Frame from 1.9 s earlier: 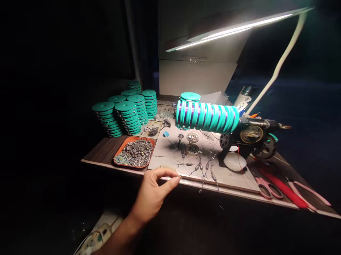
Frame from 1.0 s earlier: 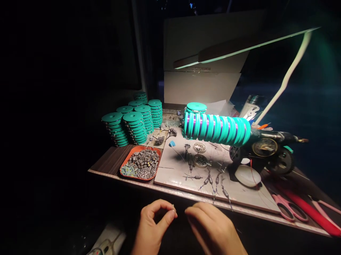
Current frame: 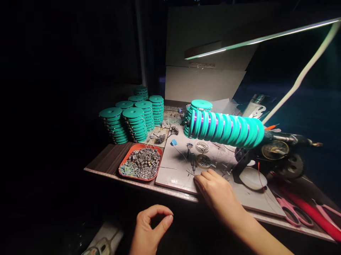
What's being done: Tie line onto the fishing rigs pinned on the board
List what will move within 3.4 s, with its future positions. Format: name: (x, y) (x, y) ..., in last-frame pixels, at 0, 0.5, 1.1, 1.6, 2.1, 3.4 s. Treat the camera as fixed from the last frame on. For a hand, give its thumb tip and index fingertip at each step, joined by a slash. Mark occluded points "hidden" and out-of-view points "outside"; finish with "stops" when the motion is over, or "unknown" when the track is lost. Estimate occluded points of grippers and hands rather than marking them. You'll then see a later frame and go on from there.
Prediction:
thin fishing line: (173, 216) (182, 217) (183, 231) (183, 231) (182, 231) (181, 234)
left hand: (171, 216)/(172, 217) (178, 217)/(180, 221) (179, 228)/(181, 234) (178, 230)/(180, 236) (177, 229)/(180, 237) (176, 231)/(180, 239)
right hand: (201, 181)/(200, 190) (196, 209)/(195, 217) (186, 228)/(188, 245) (184, 226)/(189, 245) (183, 228)/(186, 246) (183, 230)/(184, 248)

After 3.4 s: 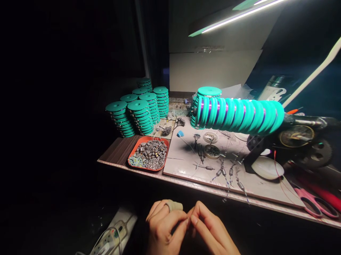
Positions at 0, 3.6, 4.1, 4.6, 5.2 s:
thin fishing line: (189, 217) hidden hidden hidden (198, 214)

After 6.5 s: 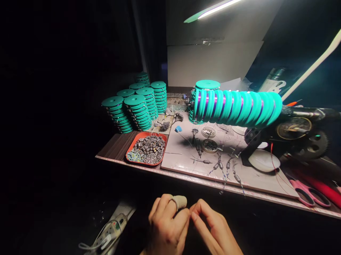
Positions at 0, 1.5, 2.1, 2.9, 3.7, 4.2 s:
left hand: (184, 212)/(191, 214) (184, 213)/(188, 221) (183, 213)/(189, 219) (182, 215)/(187, 220) (181, 218)/(187, 223) (188, 211)/(188, 217)
right hand: (191, 212)/(194, 226) (192, 211)/(193, 226) (191, 211)/(192, 226) (191, 211)/(192, 226) (186, 214)/(190, 228) (255, 170)/(251, 172)

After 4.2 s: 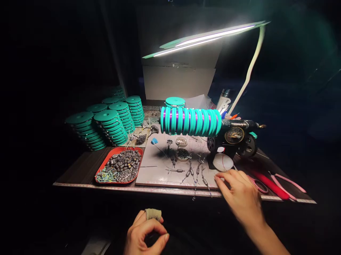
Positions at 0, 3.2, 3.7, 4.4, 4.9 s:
thin fishing line: (169, 234) (172, 240) (171, 213) (175, 187) (199, 180)
left hand: (165, 232)/(165, 239) (167, 249)/(176, 237) (162, 231)/(164, 233) (173, 228)/(172, 228) (188, 215)/(185, 219)

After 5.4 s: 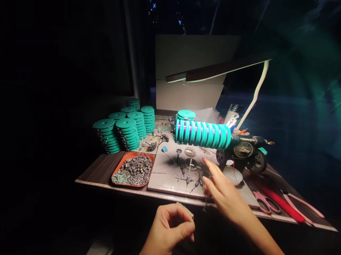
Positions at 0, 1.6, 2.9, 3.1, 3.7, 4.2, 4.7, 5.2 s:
thin fishing line: (194, 224) hidden (162, 235) stops
left hand: (199, 224)/(194, 229) (147, 236)/(146, 242) (158, 236)/(162, 237) (158, 237)/(161, 237) (158, 236)/(162, 238) (158, 237)/(161, 237) (157, 236)/(161, 237) (154, 235)/(161, 234)
right hand: (205, 176)/(202, 159) (174, 238)/(174, 243) (166, 237)/(164, 244) (166, 237)/(165, 245) (167, 236)/(166, 246) (167, 236)/(166, 246) (166, 236)/(166, 246) (164, 236)/(168, 251)

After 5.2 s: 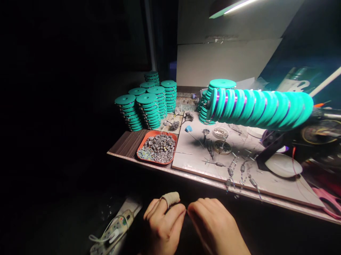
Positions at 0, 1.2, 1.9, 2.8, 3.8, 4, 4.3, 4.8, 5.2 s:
thin blue tube: hidden hidden hidden (192, 203) (190, 202) (189, 189) (187, 191) (191, 189) (193, 188)
left hand: (179, 207)/(185, 207) (177, 203)/(185, 208) (182, 205)/(189, 211) (190, 207)/(193, 196) (188, 198)/(187, 206) (165, 166)/(167, 167) (160, 155)/(163, 159) (175, 163)/(174, 164) (190, 184)/(182, 173)
right hand: (192, 212)/(194, 223) (200, 206)/(192, 206) (200, 205)/(195, 211) (206, 205)/(199, 210) (198, 201)/(193, 205) (200, 193)/(194, 198) (199, 191)/(193, 197) (203, 193)/(199, 199) (204, 194)/(201, 200)

